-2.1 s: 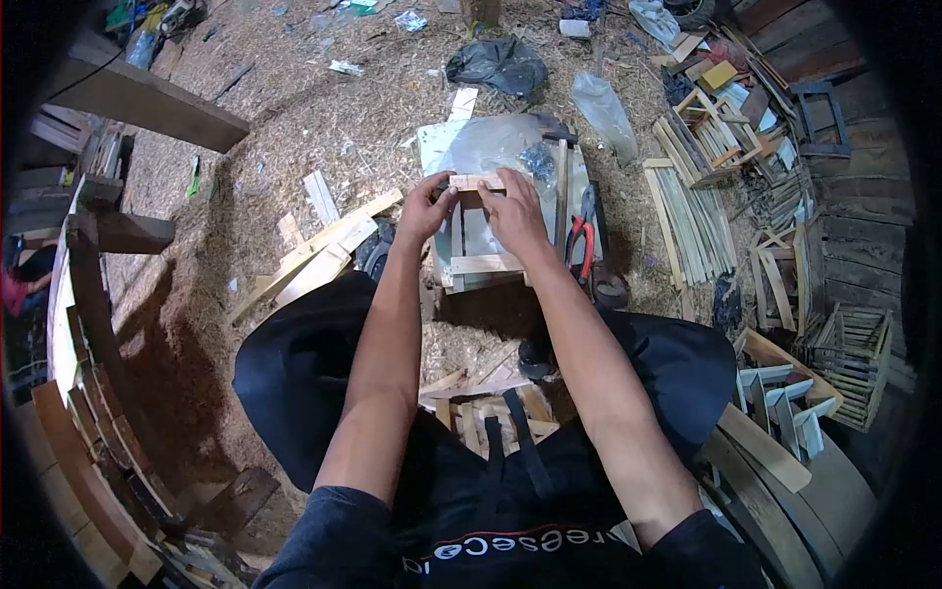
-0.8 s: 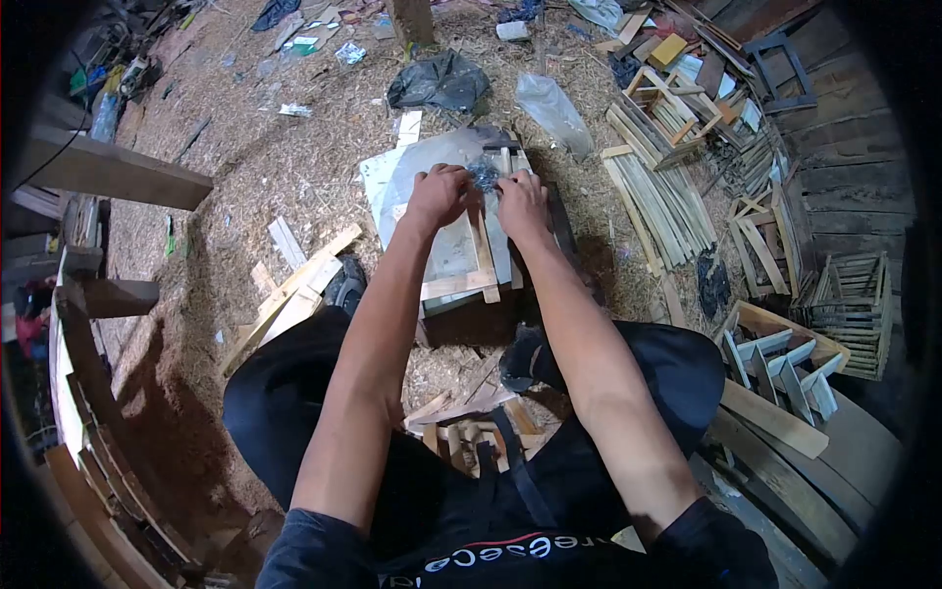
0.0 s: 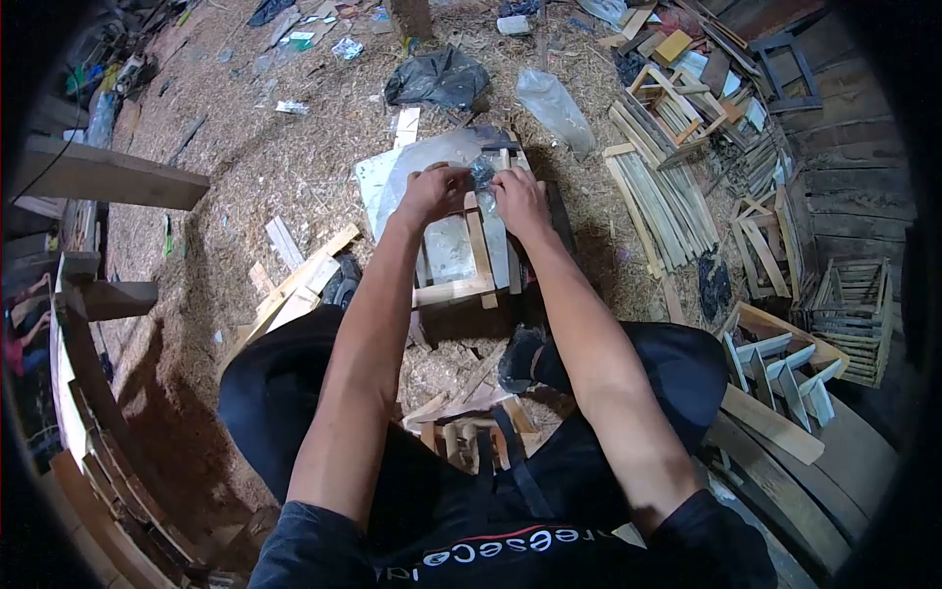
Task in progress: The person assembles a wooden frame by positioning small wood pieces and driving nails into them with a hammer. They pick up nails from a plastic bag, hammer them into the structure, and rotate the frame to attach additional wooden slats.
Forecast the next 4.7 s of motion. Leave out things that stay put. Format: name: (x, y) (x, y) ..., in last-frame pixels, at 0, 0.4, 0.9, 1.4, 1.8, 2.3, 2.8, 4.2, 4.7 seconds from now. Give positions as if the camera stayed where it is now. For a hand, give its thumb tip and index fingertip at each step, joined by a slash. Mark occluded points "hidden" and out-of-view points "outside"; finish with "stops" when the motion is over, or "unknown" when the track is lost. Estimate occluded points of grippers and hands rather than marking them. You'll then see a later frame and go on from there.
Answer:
hammer with wooden handle: (505, 162) (505, 162) (505, 162) (511, 194) (461, 180) (398, 188) stops
left hand: (464, 186)/(470, 176) (464, 188)/(463, 184) (412, 251)/(408, 242) (369, 258)/(373, 265) (355, 229)/(353, 228) (381, 231)/(378, 228) (377, 226)/(368, 223) (391, 215)/(388, 204) (392, 216)/(387, 204)
right hand: (494, 188)/(496, 182) (482, 189)/(484, 185) (505, 254)/(516, 232) (507, 227)/(530, 219) (456, 227)/(469, 225) (414, 235)/(419, 228) stops

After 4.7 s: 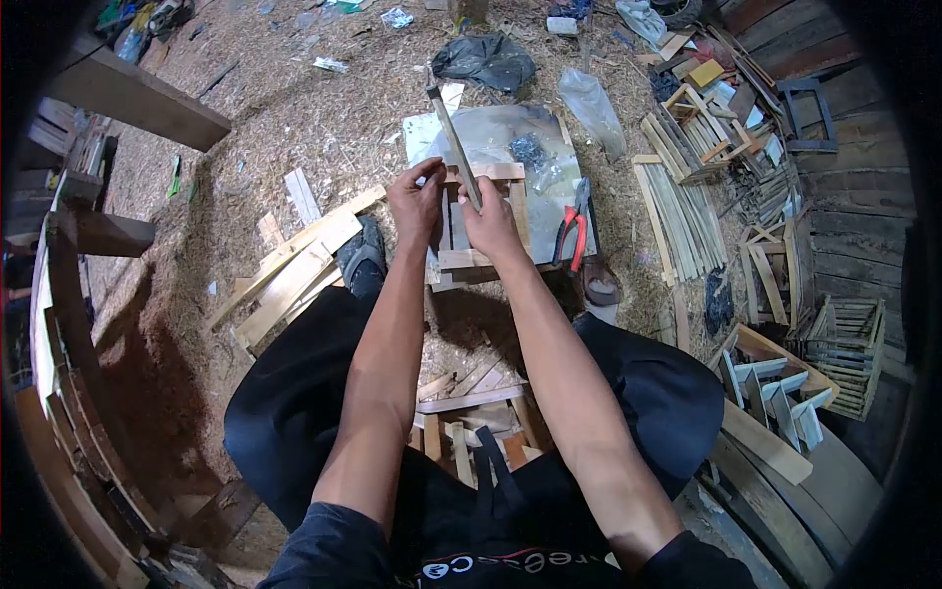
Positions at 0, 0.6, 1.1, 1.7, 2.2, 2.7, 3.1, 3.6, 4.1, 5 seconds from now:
hammer with wooden handle: (453, 143) (446, 159) (463, 198) (469, 196) (479, 199) (466, 203) (464, 198) (469, 196) (478, 207) (428, 136)
left hand: (439, 172)/(435, 160) (440, 172)/(429, 153) (440, 176)/(429, 157) (439, 174)/(431, 160) (453, 174)/(435, 149) (444, 170)/(432, 158) (443, 171)/(434, 160) (444, 172)/(434, 162) (441, 183)/(429, 157) (441, 193)/(428, 170)
right hand: (465, 198)/(470, 189) (455, 206)/(465, 188) (481, 255)/(490, 237) (487, 258)/(496, 237) (492, 254)/(501, 238) (485, 258)/(494, 241) (490, 253)/(498, 232) (491, 255)/(499, 233) (489, 265)/(499, 239) (453, 179)/(461, 155)

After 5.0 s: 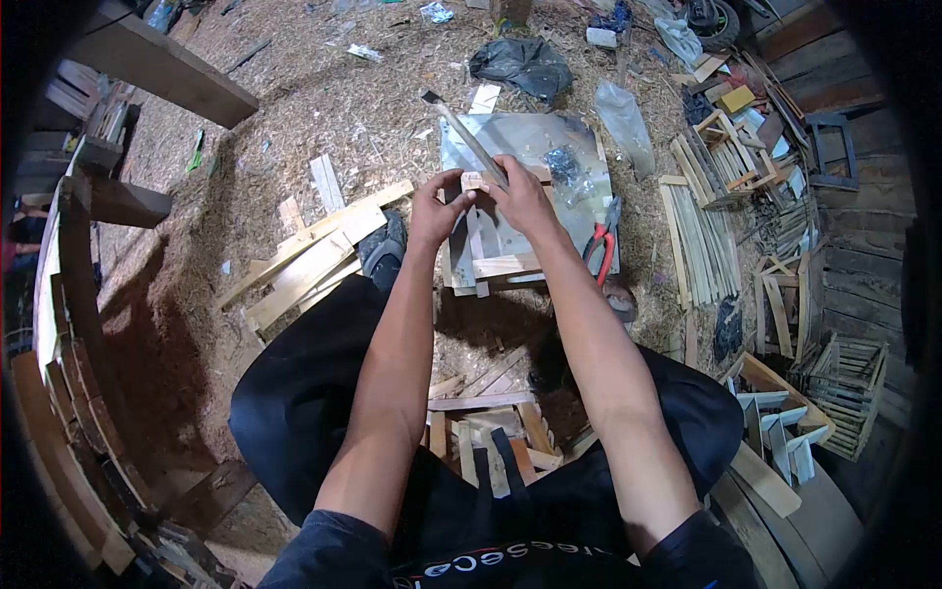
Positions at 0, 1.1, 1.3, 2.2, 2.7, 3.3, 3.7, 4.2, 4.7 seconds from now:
hammer with wooden handle: (467, 138) (469, 141) (468, 143) (469, 143) (470, 143) (469, 145) (470, 144) (469, 142) (490, 211)
right hand: (488, 184)/(497, 161) (486, 186)/(496, 166) (488, 188)/(496, 168) (490, 186)/(496, 166) (487, 187)/(496, 166) (491, 185)/(497, 165) (490, 186)/(496, 165) (489, 186)/(497, 165) (495, 272)/(508, 245)

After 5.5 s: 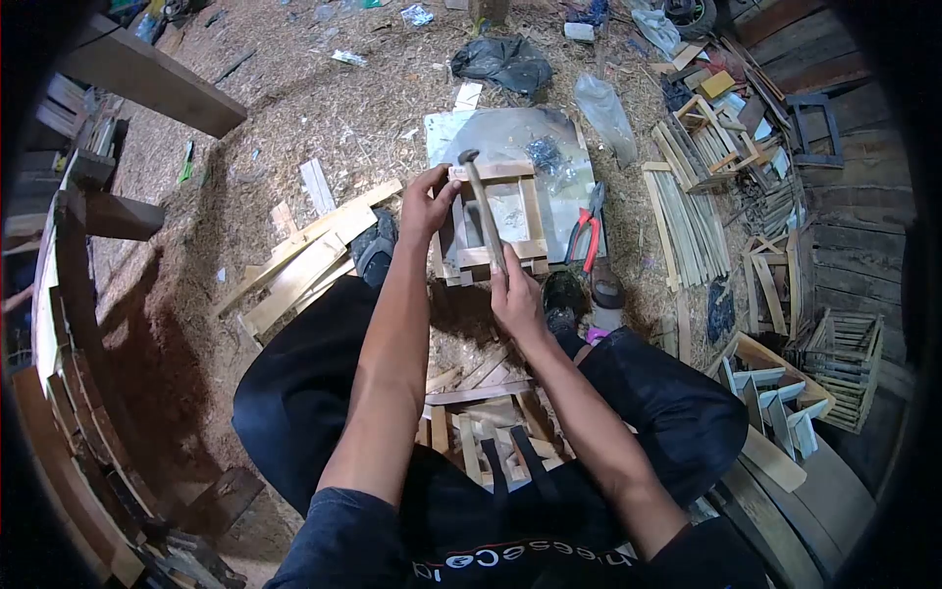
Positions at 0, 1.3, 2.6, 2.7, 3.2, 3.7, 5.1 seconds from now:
right hand: (498, 267)/(508, 241) (476, 271)/(489, 251) (494, 274)/(504, 240) (497, 270)/(506, 238) (497, 273)/(504, 245) (505, 261)/(514, 230) (502, 271)/(507, 244)

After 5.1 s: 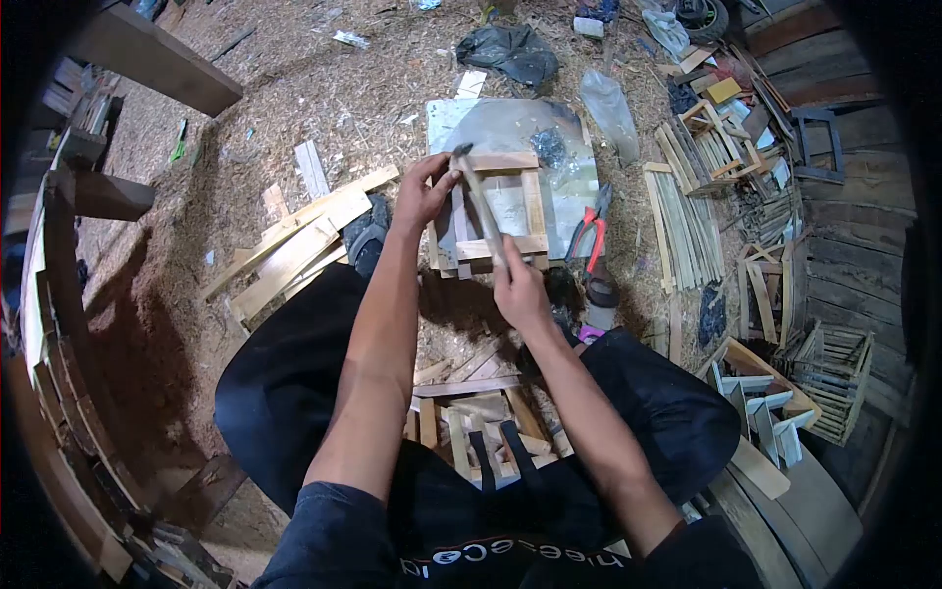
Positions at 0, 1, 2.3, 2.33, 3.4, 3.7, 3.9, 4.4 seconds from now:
hammer with wooden handle: (481, 205) (492, 198) (510, 158) (510, 152) (513, 150) (514, 242) (503, 284) (494, 290)
left hand: (458, 177)/(450, 158) (458, 175)/(453, 156) (455, 178)/(451, 156) (455, 178)/(450, 157) (450, 243)/(446, 244) (457, 204)/(445, 220) (462, 219)/(436, 235) (455, 207)/(433, 219)
right hand: (500, 266)/(507, 239) (511, 261)/(521, 231) (549, 160)/(573, 164) (550, 157)/(573, 165) (534, 197)/(547, 185) (524, 292)/(523, 304) (506, 328)/(501, 332) (499, 336)/(497, 332)

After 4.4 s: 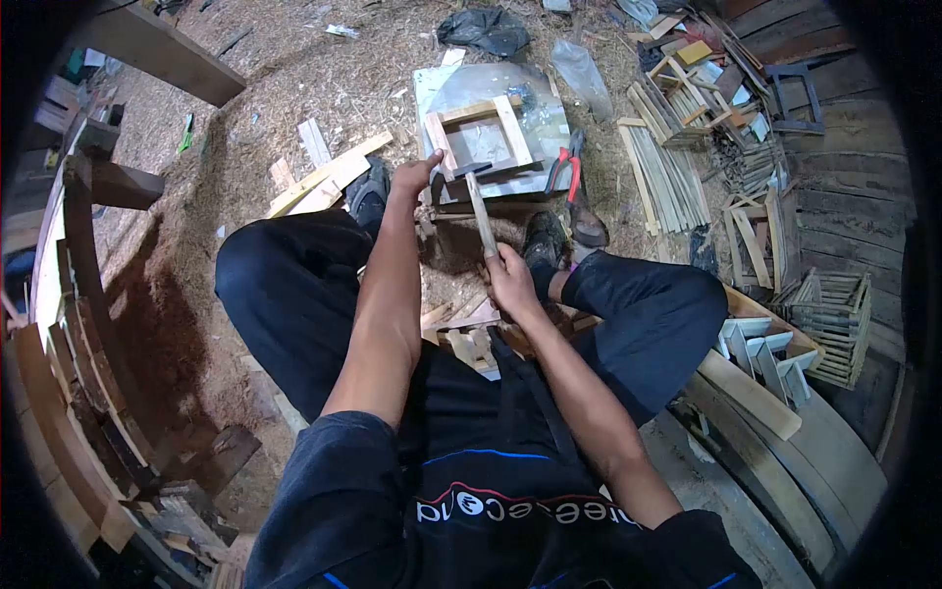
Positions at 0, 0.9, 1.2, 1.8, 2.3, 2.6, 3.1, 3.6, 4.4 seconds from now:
hammer with wooden handle: (480, 212) (484, 205) (464, 154) (470, 210) (471, 214) (469, 193) (475, 143) (482, 146) (498, 99)
small wooden slat frame: (478, 141) (479, 140) (480, 141) (481, 142) (478, 140) (478, 140) (477, 136) (476, 131) (474, 111)
left hand: (442, 151)/(425, 168) (442, 151)/(418, 169) (434, 155)/(423, 173) (454, 190)/(447, 149) (454, 197)/(444, 150) (452, 200)/(443, 149) (456, 199)/(443, 149) (437, 194)/(442, 141) (440, 124)/(434, 127)
right hand: (487, 251)/(486, 252) (487, 248)/(493, 246) (463, 217)/(474, 202) (473, 258)/(481, 268) (478, 258)/(487, 265) (465, 242)/(475, 250) (454, 191)/(460, 193) (471, 185)/(477, 200) (489, 125)/(498, 138)

